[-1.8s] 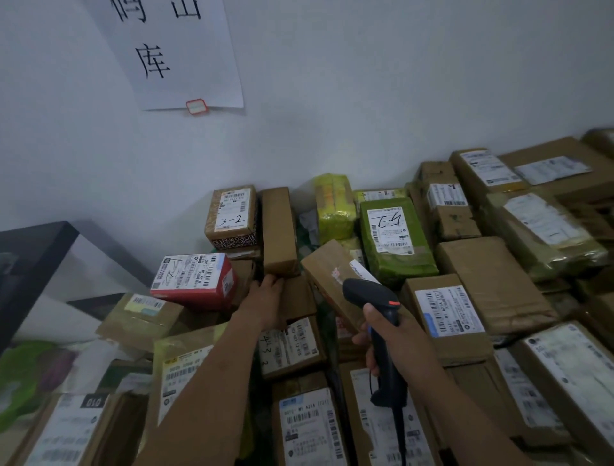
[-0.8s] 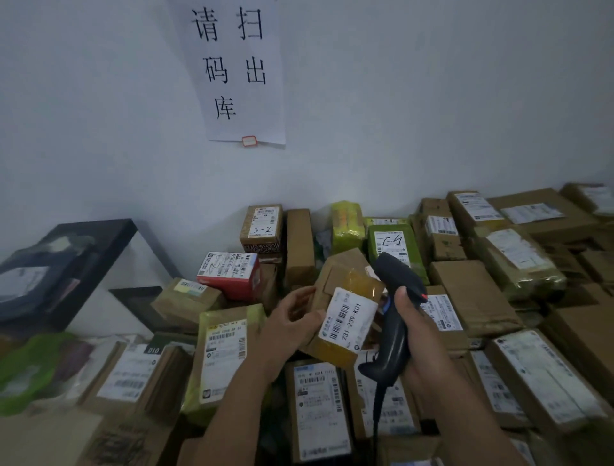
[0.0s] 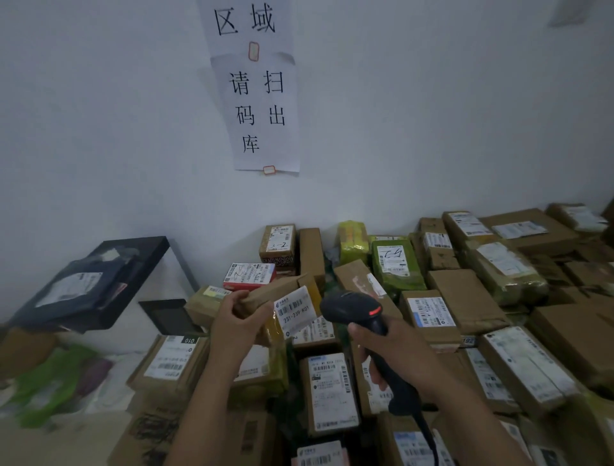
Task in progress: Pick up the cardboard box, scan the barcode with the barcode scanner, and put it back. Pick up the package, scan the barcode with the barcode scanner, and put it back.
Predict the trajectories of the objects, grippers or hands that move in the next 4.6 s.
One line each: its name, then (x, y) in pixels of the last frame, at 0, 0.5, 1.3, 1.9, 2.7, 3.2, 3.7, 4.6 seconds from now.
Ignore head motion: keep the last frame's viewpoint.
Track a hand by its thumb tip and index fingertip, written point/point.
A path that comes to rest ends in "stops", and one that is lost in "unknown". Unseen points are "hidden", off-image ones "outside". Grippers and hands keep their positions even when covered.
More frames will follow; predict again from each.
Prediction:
black barcode scanner: (372, 341) (375, 353) (384, 277) (376, 289) (376, 294) (353, 293) stops
small cardboard box with yellow tape: (281, 306) (267, 313) (315, 280) (326, 283) (329, 293) (320, 285) stops
flat oblong cardboard box with torn sticker: (365, 288) (365, 288) (363, 279) (360, 275) (361, 274) (363, 267) stops
left hand: (270, 302)/(251, 289) (259, 311)/(234, 298) (316, 294)/(293, 266) (315, 306)/(303, 267) (314, 318)/(305, 278) (314, 304)/(305, 285) (320, 314)/(318, 318) (324, 339)/(310, 317)
right hand: (349, 326)/(360, 351) (347, 337)/(358, 362) (372, 255)/(373, 279) (364, 272)/(363, 293) (365, 279)/(364, 296) (338, 280)/(340, 288) stops

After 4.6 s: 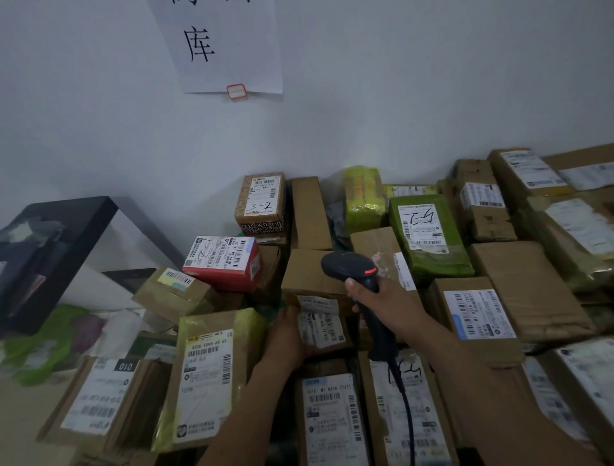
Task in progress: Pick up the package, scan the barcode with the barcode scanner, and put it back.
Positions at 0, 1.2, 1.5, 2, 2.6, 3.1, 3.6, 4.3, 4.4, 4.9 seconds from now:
black barcode scanner: (366, 298) (384, 292) (387, 292) (447, 291) (412, 299) (396, 309) (393, 254) (404, 259) (411, 263) (451, 323)
small cardboard box with yellow tape: (315, 281) (326, 291) (322, 290) (339, 282) stops
flat oblong cardboard box with torn sticker: (384, 264) (384, 259) (385, 259) (389, 287) (344, 293) (309, 317) stops
long narrow cardboard box: (310, 213) (310, 213) (310, 213) (310, 213) (310, 213) (310, 213) (301, 213) (313, 191) (310, 189) (306, 213)
left hand: (324, 340)/(305, 307) (314, 313)/(308, 274) (308, 309)/(307, 266) (371, 280)/(366, 270) (341, 308)/(313, 279) (310, 334)/(306, 325) (308, 230)/(287, 223) (310, 219)/(282, 206) (296, 210)/(265, 191) (258, 222)/(231, 190)
right hand: (345, 278)/(347, 286) (372, 272)/(363, 276) (375, 270)/(362, 281) (442, 270)/(422, 281) (401, 279)/(383, 285) (381, 287)/(372, 305) (381, 227)/(371, 259) (394, 238)/(383, 267) (395, 244)/(389, 272) (423, 301)/(427, 340)

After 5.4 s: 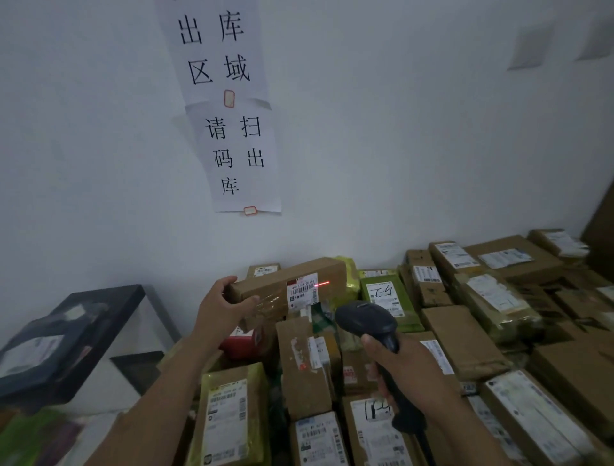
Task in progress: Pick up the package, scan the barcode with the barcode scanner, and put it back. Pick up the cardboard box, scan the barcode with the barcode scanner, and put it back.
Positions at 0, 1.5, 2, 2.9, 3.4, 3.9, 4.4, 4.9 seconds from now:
black barcode scanner: (382, 354) (378, 282) (378, 279) (381, 283) (383, 274) (395, 300) (362, 374) (367, 388)
long narrow cardboard box: (288, 289) (388, 266) (392, 258) (393, 263) (398, 252) (411, 286) stops
long taped cardboard box with small label: (302, 307) (302, 307) (304, 295) (312, 275) (333, 250) (341, 269) (262, 315) (259, 316)
left hand: (257, 297)/(237, 277) (331, 294)/(326, 286) (328, 297)/(308, 293) (326, 292)/(300, 287) (337, 273)/(306, 254) (340, 327)/(321, 280) (232, 339)/(226, 298) (230, 341)/(220, 300)
right hand: (363, 336)/(373, 366) (368, 263)/(363, 284) (369, 259)/(365, 277) (372, 267)/(366, 278) (382, 258)/(369, 261) (394, 280)/(375, 280) (339, 370)/(351, 385) (342, 381)/(358, 399)

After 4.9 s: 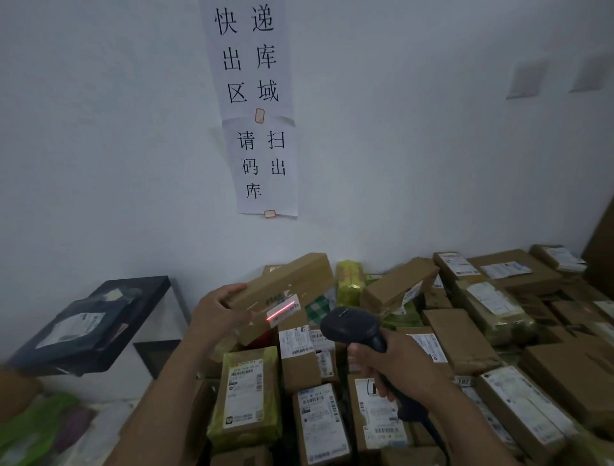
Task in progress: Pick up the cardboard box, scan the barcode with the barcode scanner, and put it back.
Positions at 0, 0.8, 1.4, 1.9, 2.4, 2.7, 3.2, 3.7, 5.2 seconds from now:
black barcode scanner: (369, 351) (402, 296) (395, 280) (392, 285) (393, 285) (394, 285) (389, 287) (413, 285) (384, 300)
flat oblong cardboard box with torn sticker: (298, 354) (298, 354) (298, 354) (298, 354) (298, 354) (298, 354) (298, 354) (298, 354) (296, 368)
long narrow cardboard box: (399, 287) (403, 267) (399, 269) (398, 272) (398, 272) (398, 273) (394, 276) (398, 275) (322, 292)
long taped cardboard box with small label: (280, 297) (307, 280) (326, 279) (328, 280) (319, 284) (319, 293) (318, 304) (311, 305) (311, 305)
left hand: (255, 316)/(247, 283) (297, 285)/(278, 279) (331, 291)/(312, 281) (348, 300)/(312, 278) (335, 310)/(310, 294) (333, 313)/(314, 298) (330, 322)/(314, 311) (387, 288)/(372, 269) (313, 323)/(293, 313)
right hand: (350, 345)/(362, 360) (387, 279)/(389, 305) (386, 265)/(383, 281) (384, 272)/(381, 287) (386, 271)/(382, 289) (387, 273)/(383, 286) (382, 274)/(380, 292) (409, 272)/(403, 287) (371, 286)/(373, 301)

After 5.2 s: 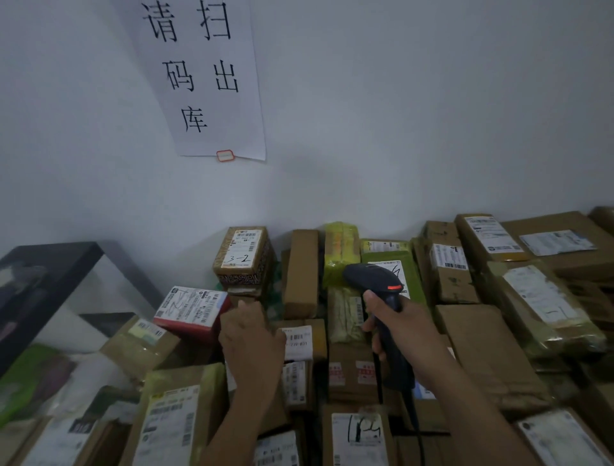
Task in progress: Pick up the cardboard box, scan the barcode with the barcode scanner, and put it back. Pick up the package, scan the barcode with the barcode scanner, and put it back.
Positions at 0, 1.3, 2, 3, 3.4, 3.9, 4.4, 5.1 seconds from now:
black barcode scanner: (384, 315) outside outside outside hidden hidden outside outside
flat oblong cardboard box with torn sticker: (254, 384) (278, 398) stops
left hand: (278, 327)/(251, 311) (171, 445)/(183, 422) outside outside outside outside outside outside
right hand: (365, 293)/(367, 313) outside outside outside unknown

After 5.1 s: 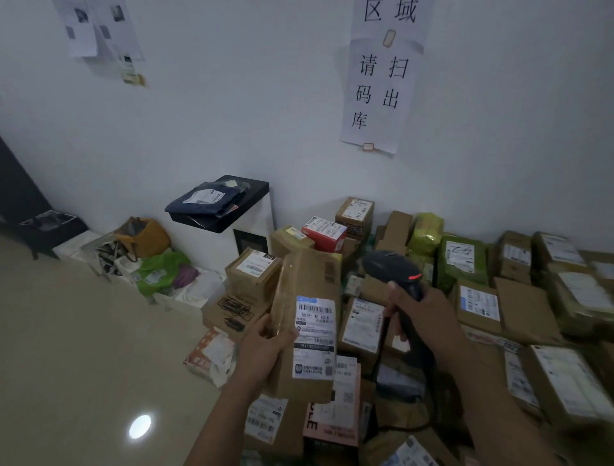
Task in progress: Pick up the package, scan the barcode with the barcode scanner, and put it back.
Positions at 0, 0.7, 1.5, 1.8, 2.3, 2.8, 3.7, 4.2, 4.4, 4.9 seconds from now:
black barcode scanner: (403, 293) (439, 288) (425, 295) (413, 291) (419, 283) (394, 351) (279, 461) (270, 455) (255, 428) (190, 426)
tall cardboard box with blue-cornered label: (306, 325) (363, 318) (353, 322) stops
wide taped cardboard box with large label: (408, 452) (408, 452) outside outside (439, 432) stops
flat cardboard package marked 4-1: (272, 425) (272, 425) (272, 425) (272, 425) (272, 425) (272, 425) (260, 390) (228, 375) (191, 346) (126, 315)
left hand: (300, 331)/(276, 314) (354, 310)/(354, 292) outside/(428, 433) outside/(433, 418) (390, 420)/(408, 383) (326, 412)/(332, 396) (247, 436)/(247, 423) (197, 456)/(210, 410) (175, 419)/(172, 369) (140, 380)/(116, 352)
right hand: (385, 284)/(387, 306) (425, 274)/(424, 290) (410, 293)/(409, 305) (402, 291)/(401, 302) (402, 280)/(399, 292) (375, 339)/(379, 355) (260, 453)/(265, 449) (256, 448)/(260, 442) (240, 418)/(244, 419) (173, 407)/(189, 431)

